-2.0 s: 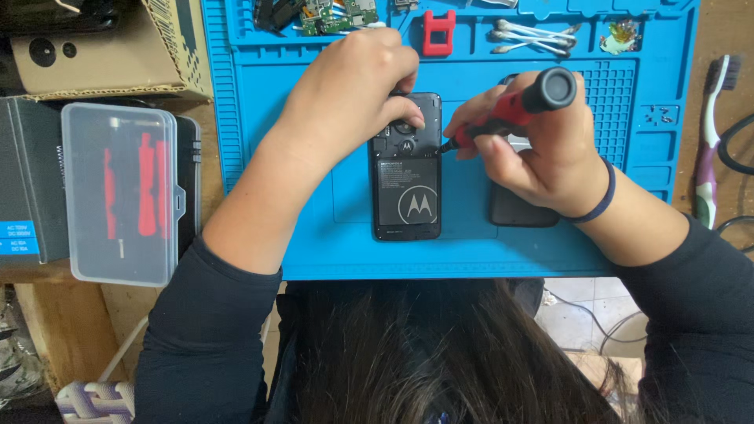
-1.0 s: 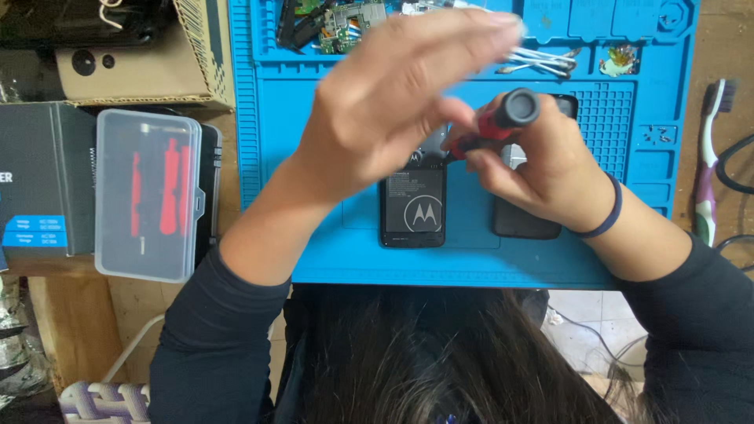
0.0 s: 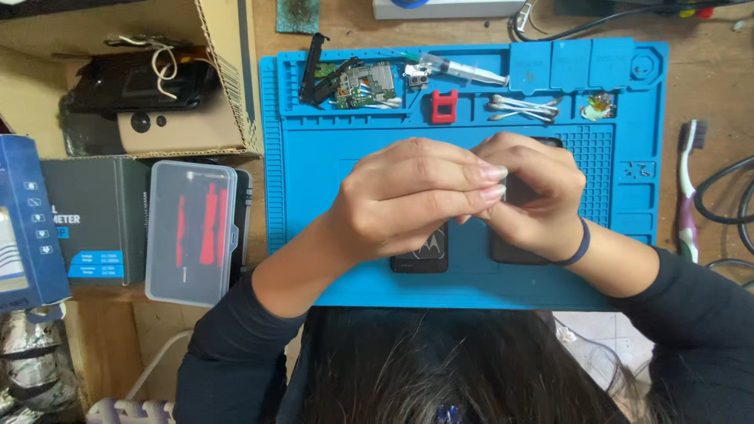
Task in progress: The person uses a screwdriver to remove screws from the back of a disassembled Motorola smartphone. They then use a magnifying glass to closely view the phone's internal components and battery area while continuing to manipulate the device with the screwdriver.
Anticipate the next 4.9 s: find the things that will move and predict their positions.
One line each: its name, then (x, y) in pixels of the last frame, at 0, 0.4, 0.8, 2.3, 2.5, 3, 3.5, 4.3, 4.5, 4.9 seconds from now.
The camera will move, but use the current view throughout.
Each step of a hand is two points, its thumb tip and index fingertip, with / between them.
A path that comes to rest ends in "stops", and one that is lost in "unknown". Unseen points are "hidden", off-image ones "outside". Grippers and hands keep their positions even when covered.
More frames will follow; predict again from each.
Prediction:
left hand: (477, 204)/(494, 195) (461, 190)/(488, 181) (469, 195)/(490, 181) (471, 200)/(493, 186) (467, 199)/(490, 185) (471, 198)/(488, 175) (466, 192)/(487, 175) (471, 193)/(491, 184) (460, 189)/(491, 183) (461, 194)/(496, 182)
right hand: (468, 195)/(472, 182) (479, 185)/(473, 202) (474, 190)/(463, 185) (475, 195)/(482, 141) (483, 181)/(478, 137) (483, 238)/(473, 147) (472, 183)/(474, 142) (454, 222)/(454, 174) (481, 186)/(465, 169) (482, 184)/(470, 167)

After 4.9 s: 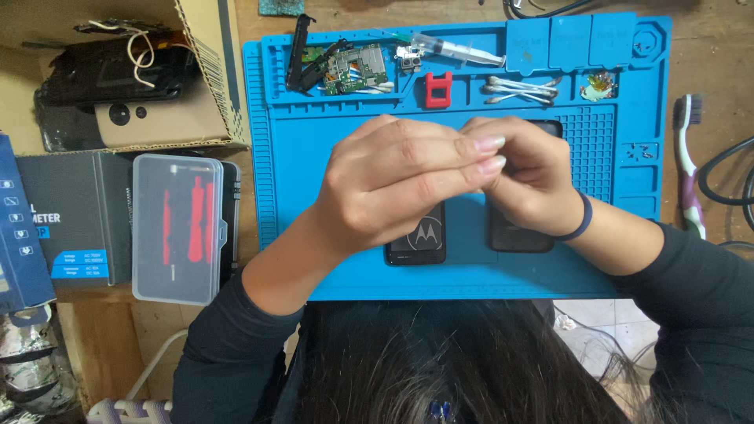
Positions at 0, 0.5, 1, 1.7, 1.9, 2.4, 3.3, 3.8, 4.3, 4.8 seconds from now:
red and black screwdriver: hidden (475, 167) (469, 174) hidden hidden hidden (461, 176) (468, 155) (482, 138) (470, 145)
left hand: (456, 179)/(493, 165) (475, 210)/(501, 143) (470, 234)/(501, 154) (460, 200)/(497, 163) (461, 186)/(491, 158) (464, 187)/(495, 156) (451, 179)/(489, 149) (444, 172)/(475, 121) (442, 127)/(451, 118) (443, 129)/(456, 119)
right hand: (478, 170)/(465, 153) (487, 158)/(463, 155) (477, 160)/(449, 168) (461, 193)/(467, 162) (472, 161)/(473, 124) (460, 185)/(474, 150) (478, 161)/(478, 123) (461, 185)/(451, 146) (474, 170)/(458, 151) (465, 177)/(454, 159)

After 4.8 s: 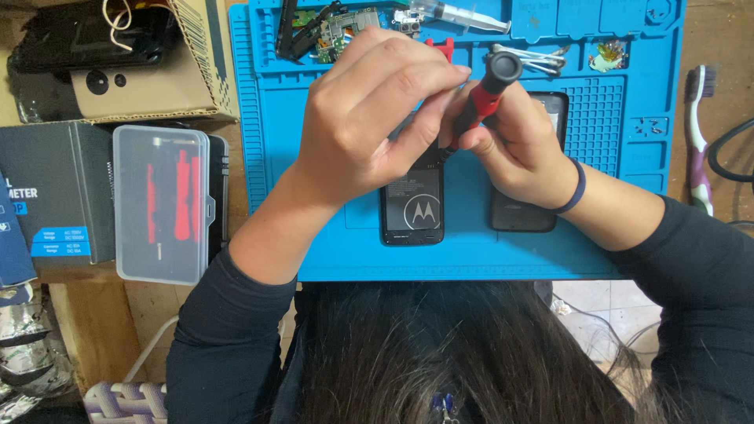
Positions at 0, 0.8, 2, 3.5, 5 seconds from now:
red and black screwdriver: (476, 110) (479, 108) (509, 74) (505, 76) (532, 34)
left hand: (447, 85)/(462, 73) (451, 89)/(461, 79) (428, 163)/(424, 162) (440, 150)/(434, 139) (414, 88)/(408, 81)
right hand: (469, 143)/(457, 127) (473, 141)/(457, 125) (524, 64)/(504, 51) (516, 64)/(497, 51) (562, 4)/outside

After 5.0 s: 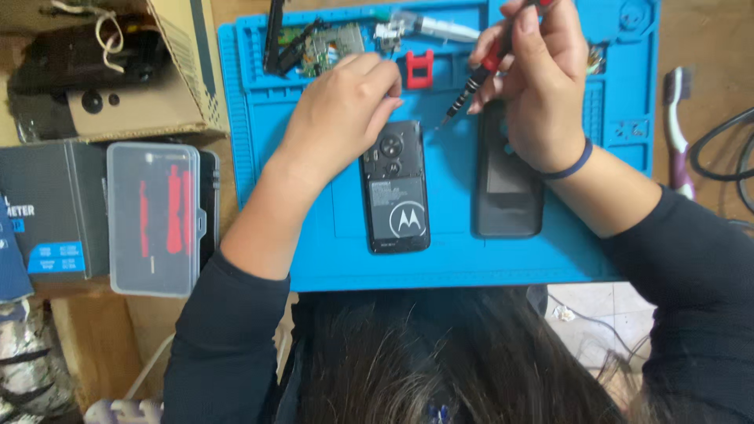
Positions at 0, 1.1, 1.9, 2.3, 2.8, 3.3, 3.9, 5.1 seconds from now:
red and black screwdriver: (500, 49) (587, 72) (528, 59) (499, 88) (510, 93) (527, 77) (526, 90) (544, 71)
black magnifying glass: hidden hidden outside outside hidden outside outside (427, 101)
left hand: (396, 102)/(389, 95) (349, 17)/(351, 48) outside outside outside outside outside (427, 138)/(428, 143)
right hand: (523, 22)/(508, 14) (606, 74)/(618, 51) (543, 38)/(536, 9) (511, 65)/(501, 40) (523, 66)/(516, 43) (548, 40)/(544, 14) (538, 64)/(532, 44) (556, 50)/(543, 33)

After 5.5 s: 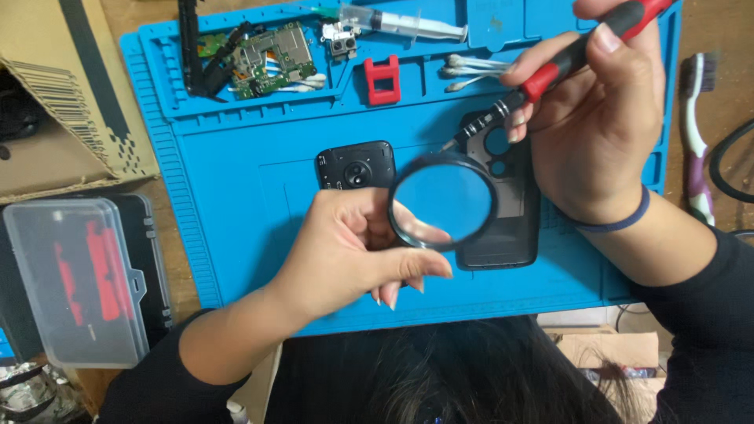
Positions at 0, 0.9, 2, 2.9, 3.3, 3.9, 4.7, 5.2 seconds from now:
red and black screwdriver: (563, 65) (554, 86) (558, 83) (558, 82) (551, 85) (566, 48) (584, 37) (573, 42)
black magnifying glass: (443, 203) (441, 198) (436, 196) (434, 194) (435, 198) (374, 151) (259, 185) (233, 184)
left hand: (448, 265)/(434, 246) (440, 268)/(436, 241) (438, 262)/(435, 240) (439, 254)/(435, 240) (439, 259)/(433, 245) (398, 211)/(381, 184) (297, 194)/(236, 207) (355, 133)/(295, 98)
right hand: (600, 37)/(581, 15) (596, 60)/(551, 93) (584, 69)/(562, 72) (582, 65)/(560, 77) (567, 59)/(554, 76) (588, 21)/(590, 20) (615, 5)/outside (593, 9)/outside

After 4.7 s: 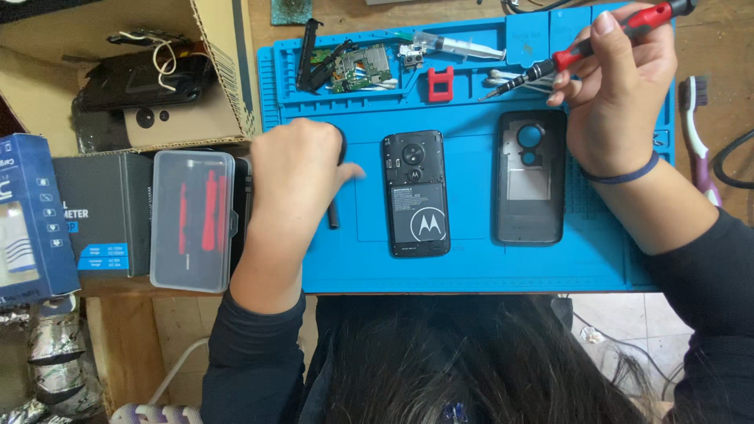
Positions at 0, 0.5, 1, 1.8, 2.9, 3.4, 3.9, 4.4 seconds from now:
red and black screwdriver: (586, 49) (578, 52) (564, 56) (547, 65) (536, 65) (533, 64) (558, 61) (538, 64)
black magnifying glass: (338, 159) (319, 156) stops
left hand: (363, 173)/(320, 173) (420, 114)/(383, 84) (439, 108)/(434, 66) (425, 91)/(427, 77) (401, 79)/(435, 82) (417, 87)/(436, 86) stops
right hand: (603, 25)/(610, 25) (589, 28)/(597, 26) (575, 36)/(580, 29) (557, 53)/(565, 38) (546, 52)/(557, 40) (543, 53)/(554, 44) (577, 38)/(582, 40) (550, 51)/(559, 42)

